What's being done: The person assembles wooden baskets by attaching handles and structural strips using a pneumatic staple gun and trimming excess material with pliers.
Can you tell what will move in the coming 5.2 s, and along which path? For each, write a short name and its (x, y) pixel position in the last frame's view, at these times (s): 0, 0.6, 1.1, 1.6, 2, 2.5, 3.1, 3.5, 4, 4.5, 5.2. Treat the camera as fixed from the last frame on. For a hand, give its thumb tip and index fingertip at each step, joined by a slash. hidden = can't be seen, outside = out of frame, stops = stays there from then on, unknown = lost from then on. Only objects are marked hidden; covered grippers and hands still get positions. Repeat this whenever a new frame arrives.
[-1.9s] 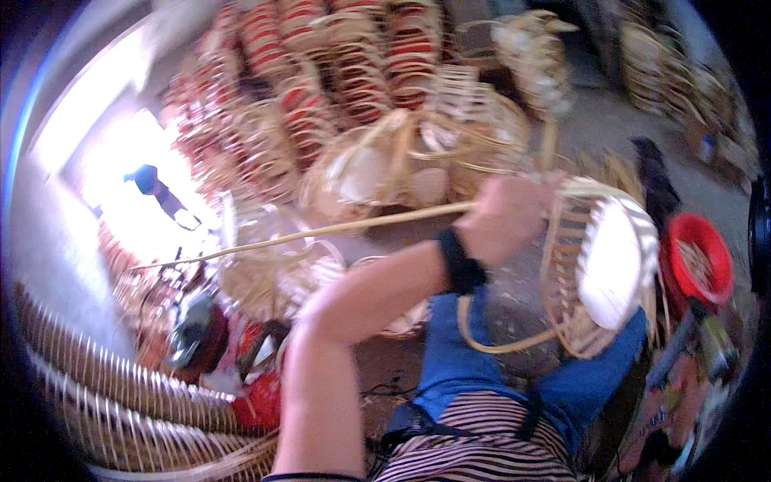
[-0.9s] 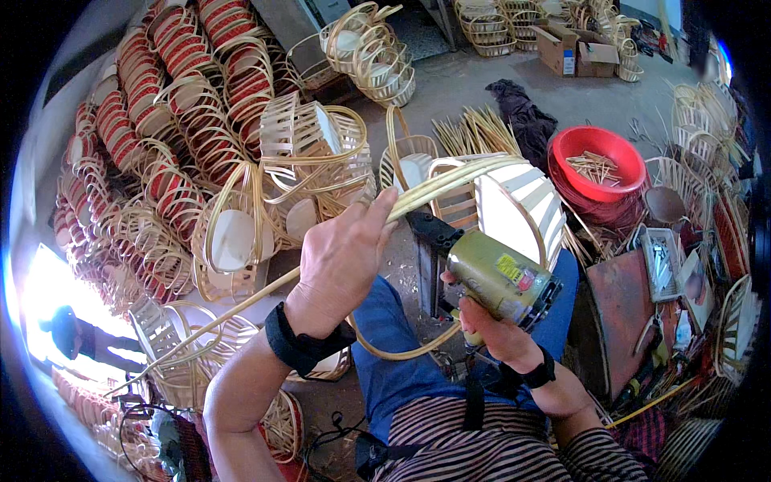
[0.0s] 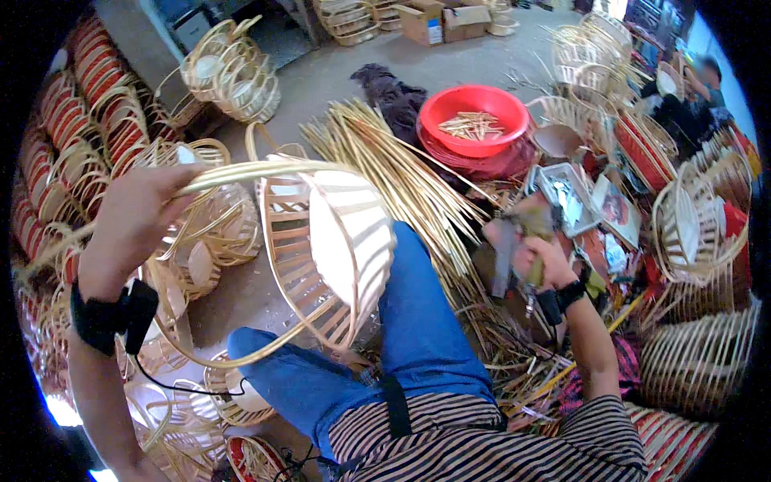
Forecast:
oval slatted wooden basket with handle: (331, 251) (340, 288) (336, 293) (333, 296) (331, 295) (296, 290) (313, 310) (312, 313) (315, 309) (307, 316) (303, 315)
long bamboo handle strip: (199, 183) (245, 139) (208, 181) (237, 213) (240, 214) (193, 197) (243, 228) (241, 229) (255, 221) (262, 215) (262, 213)
olive-green pneumatic staple gun: (524, 241) (529, 253) (529, 253) (529, 253) (529, 253) (529, 253) (529, 253) (529, 253) (515, 220) (336, 251) (347, 239)
left hand: (194, 186)/(202, 164) (325, 172)/(323, 164) (220, 183)/(195, 180) (245, 218)/(231, 180) (254, 217)/(239, 174) (174, 238)/(169, 224) (228, 254)/(226, 216) (222, 255)/(213, 219) (240, 238)/(240, 208) (253, 232)/(249, 200) (251, 233)/(246, 197)
right hand: (533, 229)/(525, 227) (479, 163)/(473, 142) (320, 176)/(328, 171) (325, 186)/(343, 178) (286, 196)/(287, 144) (304, 138)/(326, 126) (378, 194)/(383, 156) (560, 257)/(568, 253) (519, 223)/(521, 227) (387, 261)/(377, 240) (382, 255)/(373, 239)

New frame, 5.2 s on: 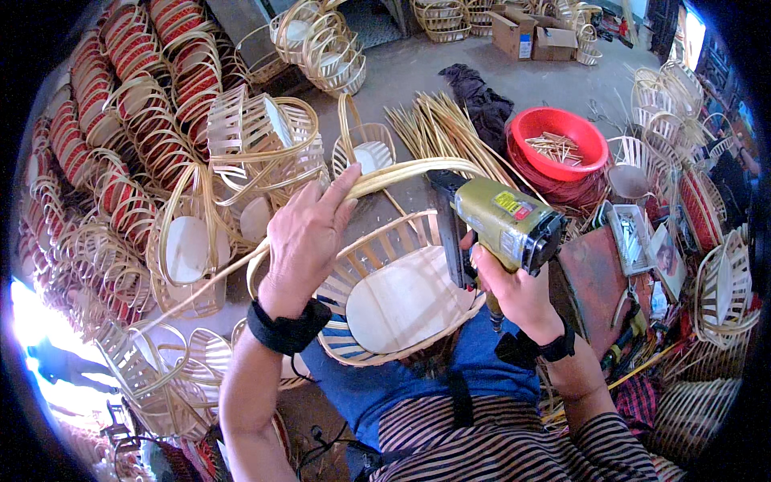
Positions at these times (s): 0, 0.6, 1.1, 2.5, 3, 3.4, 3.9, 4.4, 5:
oval slatted wooden basket with handle: (392, 289) (390, 292) (388, 295) (404, 290) (402, 296) (399, 304) (409, 299) (404, 293) (419, 288)
long bamboo handle strip: (373, 180) (363, 177) (367, 180) (310, 200) (313, 197) (312, 232) (331, 225) (354, 175) (379, 149)
olive-green pneumatic staple gun: (492, 224) (464, 234) (451, 248) (403, 308) (403, 308) (403, 308) (403, 308) (403, 303) (439, 240)
left hand: (356, 196)/(360, 159) (338, 199)/(338, 165) (352, 197)/(351, 165) (284, 232)/(279, 204) (300, 226)/(280, 194) (327, 239)/(323, 208) (345, 258)/(333, 255) (341, 249)/(337, 248) (351, 223)/(347, 224)
right hand: (486, 247)/(480, 231) (458, 261)/(453, 238) (441, 282)/(441, 264) (333, 189)/(355, 157) (331, 206)/(342, 146) (330, 258)/(296, 183) (345, 231)/(352, 182) (432, 306)/(404, 262) (454, 261)/(444, 239)

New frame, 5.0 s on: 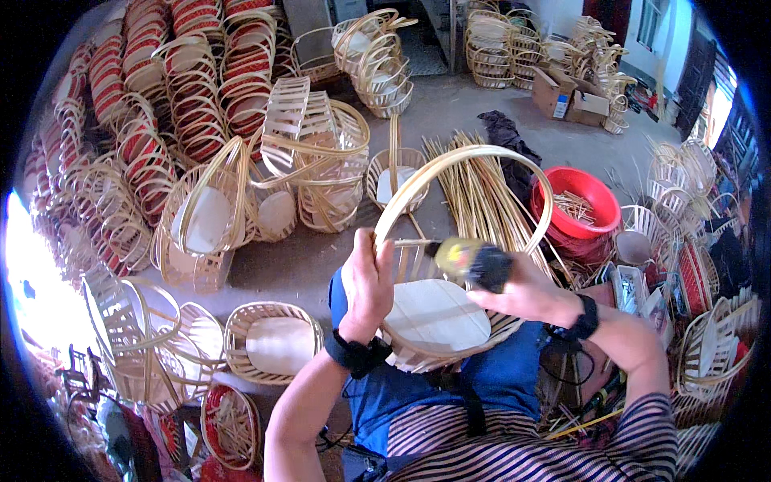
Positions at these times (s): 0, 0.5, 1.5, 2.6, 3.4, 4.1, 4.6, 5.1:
oval slatted wooden basket with handle: (443, 304) (445, 304) (446, 305) (397, 298) (434, 308) (444, 304) (450, 302) (447, 318)
long bamboo handle strip: (434, 166) (436, 166) (436, 166) (403, 101) hidden hidden hidden hidden
olive-green pneumatic staple gun: (470, 263) (490, 250) (486, 256) (588, 320) (597, 327) stops
yellow pneumatic staple gun with black grip: (624, 366) (624, 366) (624, 366) (624, 366) (617, 376) (524, 355) (514, 352) (513, 298)
left hand: (392, 229)/(385, 230) (410, 222)/(398, 223) (410, 223)/(397, 221) (318, 244)/(321, 261) (436, 305)/(439, 244) (465, 311)/(471, 246) (473, 309)/(473, 242) (462, 227)/(467, 240)
right hand: (483, 282)/(475, 262) (494, 279)/(494, 260) (491, 288)/(487, 254) (592, 306)/(586, 308) (614, 375)/(625, 373) (532, 376)/(528, 356) (519, 373)/(512, 354) (519, 319)/(511, 291)

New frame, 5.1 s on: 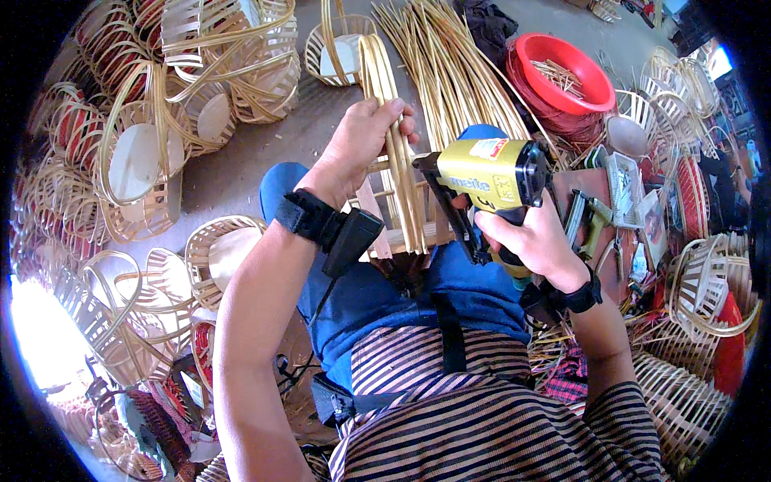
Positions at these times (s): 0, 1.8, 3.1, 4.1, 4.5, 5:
oval slatted wooden basket with handle: (404, 205) (399, 189) (386, 180) (390, 171) hidden hidden
yellow pneumatic staple gun with black grip: (482, 181) (597, 284) stops
white-handled pruning shears: (614, 253) (614, 253) (475, 261) (452, 261) (466, 239) (429, 223)
left hand: (409, 91)/(420, 107) (401, 113)/(370, 91) (408, 133)/(367, 86) (409, 104)/(354, 55) unknown
right hand: (492, 207)/(480, 170) (605, 231)/(615, 232) (498, 280)/(491, 252) (480, 265)/(488, 244) (491, 256)/(460, 250) (463, 226)/(420, 237)

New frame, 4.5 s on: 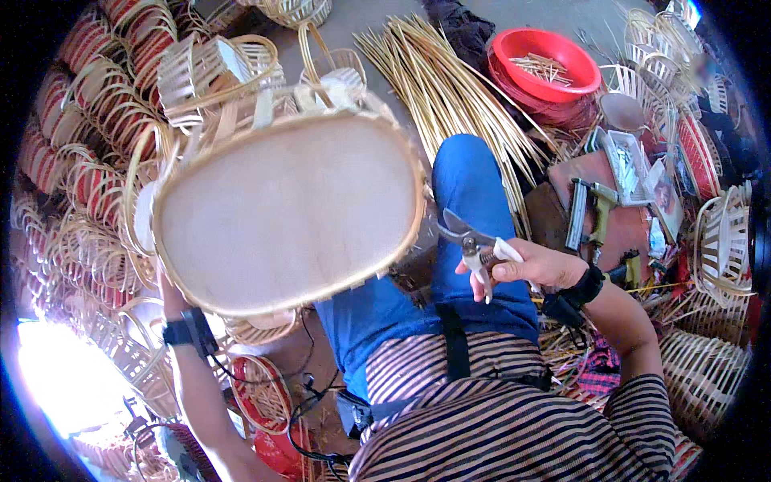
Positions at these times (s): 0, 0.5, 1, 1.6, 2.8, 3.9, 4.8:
white-handled pruning shears: (477, 251) (440, 240) (424, 227) (628, 221) (612, 220) (612, 220) hidden
thin yellow strip: hidden hidden hidden (579, 296) (620, 348) (671, 352) (648, 325)
right hand: (499, 264)/(472, 262) (468, 239)/(433, 255) (444, 249)/(448, 265) (623, 199)/(621, 215) (597, 338)/(591, 343) (656, 416)/(650, 424) (596, 365)/(604, 358)

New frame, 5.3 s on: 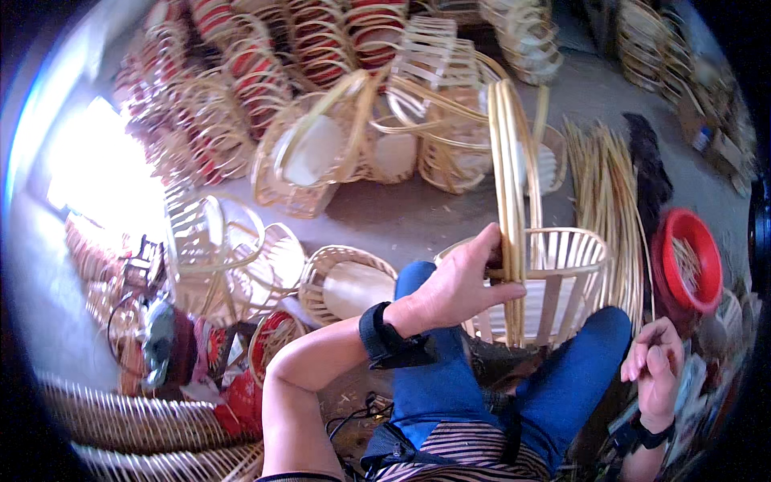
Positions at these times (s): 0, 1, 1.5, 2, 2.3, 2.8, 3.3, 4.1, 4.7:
oval slatted wooden basket with handle: (530, 283) (281, 99) (307, 132) (291, 106) (305, 102) (315, 76) stops
long loose bamboo strip: hidden hidden hidden hidden hidden hidden hidden (589, 250) (582, 219)
left hand: (520, 280)/(515, 232) (287, 151)/(290, 146) (332, 175)/(329, 157) (332, 116)/(323, 109) (317, 120)/(279, 119) (343, 160)/(345, 158) (407, 289)/(410, 290) (428, 289)/(428, 291) (387, 294)/(388, 304)
right hand: (656, 339)/(648, 333) (600, 355)/(596, 357) (579, 361)/(575, 365) (562, 431)/(556, 434) (573, 397)/(568, 399) (573, 368)/(566, 371) (601, 336)/(612, 331) (578, 297)/(584, 302) (541, 297)/(556, 280)

